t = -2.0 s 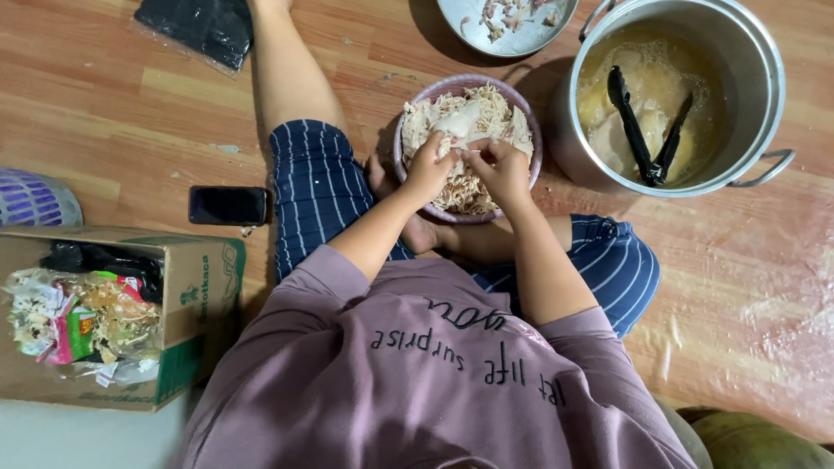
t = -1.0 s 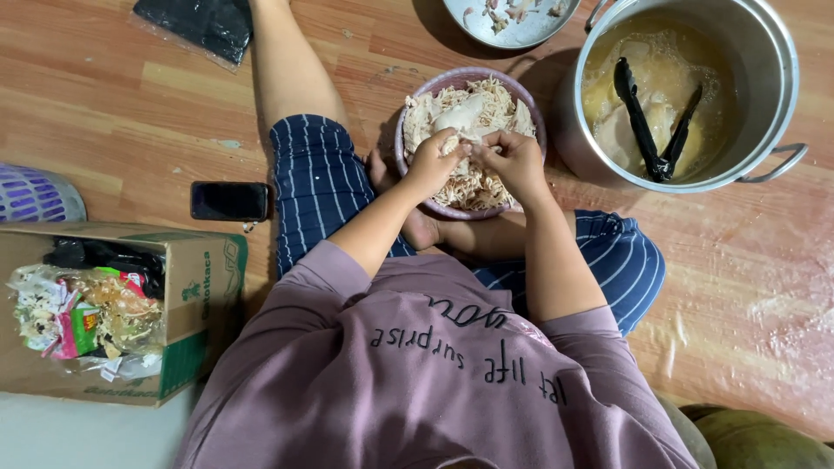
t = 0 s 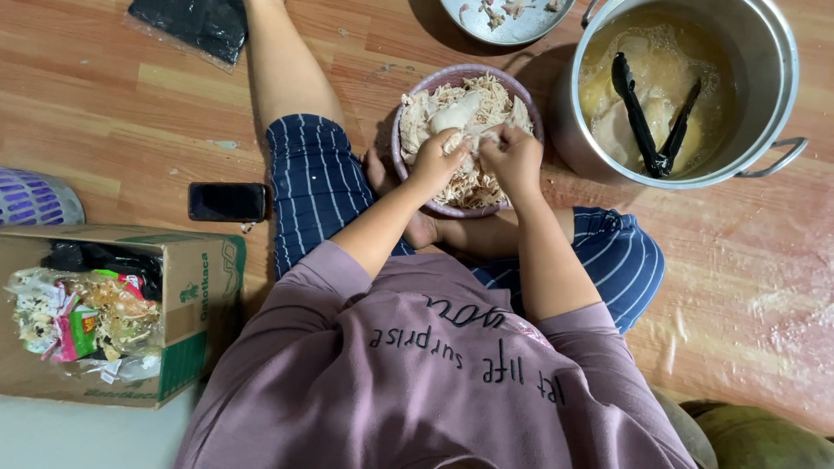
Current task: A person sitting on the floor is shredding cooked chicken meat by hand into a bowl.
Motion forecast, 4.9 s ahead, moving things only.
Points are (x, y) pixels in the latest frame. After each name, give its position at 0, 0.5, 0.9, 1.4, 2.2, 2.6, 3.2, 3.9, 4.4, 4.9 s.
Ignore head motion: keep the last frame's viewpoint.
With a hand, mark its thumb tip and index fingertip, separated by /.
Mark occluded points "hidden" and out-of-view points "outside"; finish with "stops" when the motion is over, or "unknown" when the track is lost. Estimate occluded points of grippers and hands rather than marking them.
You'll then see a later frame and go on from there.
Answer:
left hand: (467, 146)/(464, 137) (468, 146)/(456, 136) (472, 154)/(463, 142) (464, 144)/(461, 136) (455, 141)/(443, 130) (460, 152)/(452, 142) (475, 150)/(458, 135) (465, 145)/(444, 121) stops
right hand: (480, 145)/(482, 140) (480, 143)/(483, 129) (473, 149)/(478, 138) (472, 145)/(472, 138) (465, 153)/(469, 149) (475, 161)/(476, 155) (480, 147)/(485, 133) (477, 150)/(480, 141) (479, 152)/(481, 149) (478, 152)/(476, 150)

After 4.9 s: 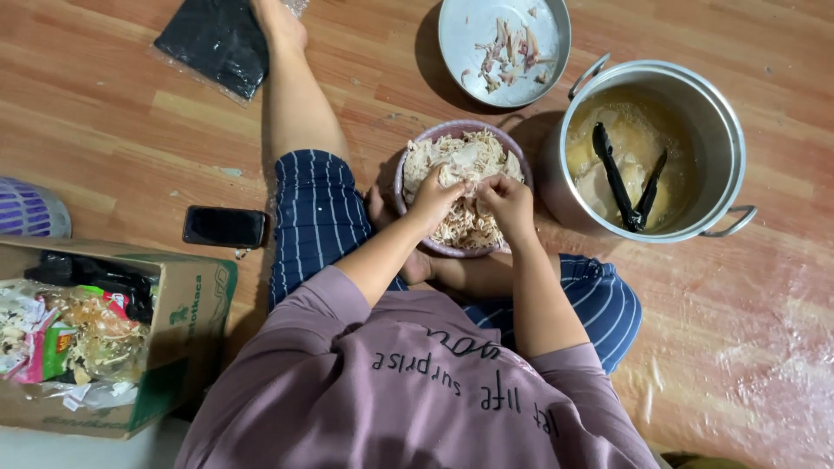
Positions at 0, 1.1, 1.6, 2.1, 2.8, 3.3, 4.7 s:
right hand: (478, 191)/(476, 189) (481, 185)/(479, 185) (472, 194)/(472, 192) (480, 194)/(477, 193) (485, 182)/(481, 174) (486, 182)/(484, 174) (471, 189)/(474, 186)

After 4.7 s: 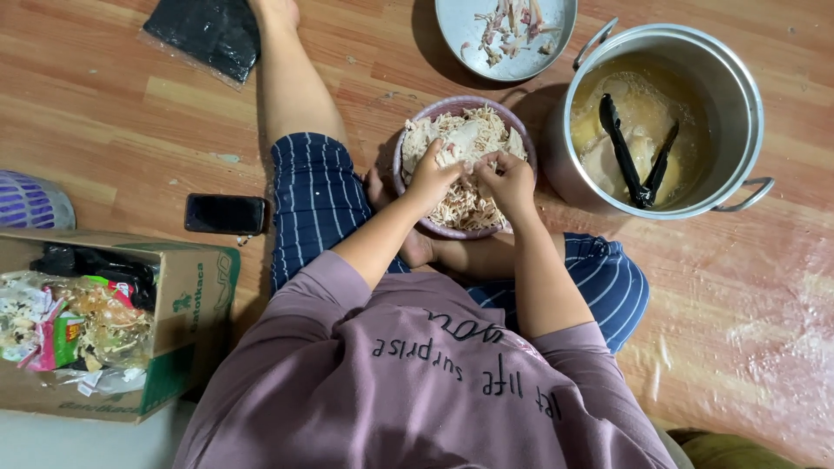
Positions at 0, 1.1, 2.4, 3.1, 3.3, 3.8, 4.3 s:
right hand: (472, 173)/(475, 170) (474, 179)/(475, 169) (477, 175)/(478, 171) (492, 167)/(490, 164) (481, 168)/(480, 157) (491, 160)/(493, 157) (473, 167)/(471, 163)

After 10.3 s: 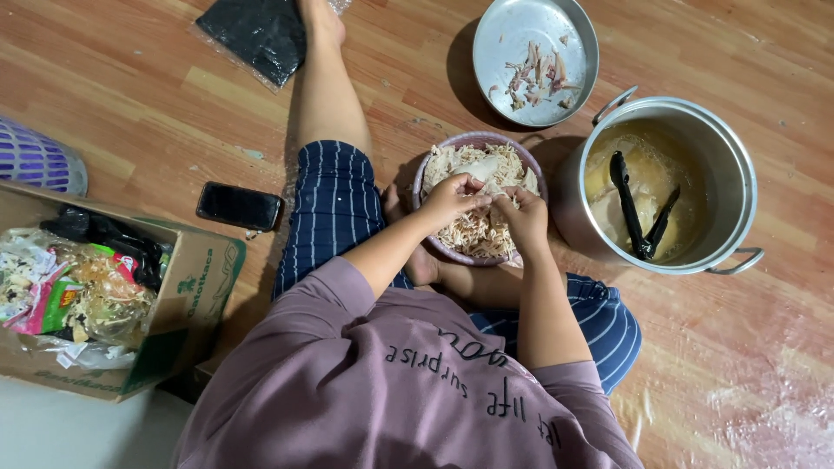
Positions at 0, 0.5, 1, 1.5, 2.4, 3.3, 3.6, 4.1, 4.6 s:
right hand: (493, 202)/(496, 200) (497, 205)/(495, 195) (490, 204)/(491, 200) (485, 203)/(487, 194) (513, 197)/(514, 194) (495, 199)/(496, 197) (507, 195)/(506, 187) (506, 192)/(502, 187) (494, 198)/(495, 198)

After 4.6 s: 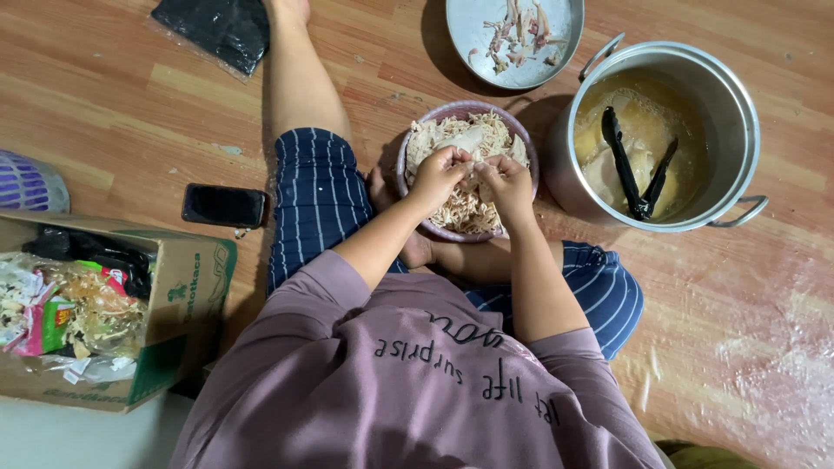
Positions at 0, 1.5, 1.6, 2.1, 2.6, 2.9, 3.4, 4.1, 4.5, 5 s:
large white chicken breast piece: (465, 139) (465, 139) (465, 139) (465, 139) (465, 139) (465, 139) (465, 139) (488, 168) (483, 167) (474, 161)
left hand: (472, 164)/(468, 159) (475, 167)/(471, 158) (475, 170)/(471, 160) (471, 167)/(469, 156) (466, 169)/(460, 151) (464, 163)/(464, 154) (461, 172)/(458, 168) (464, 143)/(461, 150) (475, 188)/(469, 156) (461, 170)/(459, 169)
right hand: (478, 167)/(479, 166) (475, 170)/(481, 160) (476, 171)/(477, 168) (481, 168)/(476, 160) (482, 169)/(482, 163) (499, 158)/(495, 158) (480, 206)/(494, 167) (497, 188)/(515, 153) (482, 184)/(510, 153) (469, 176)/(496, 152)

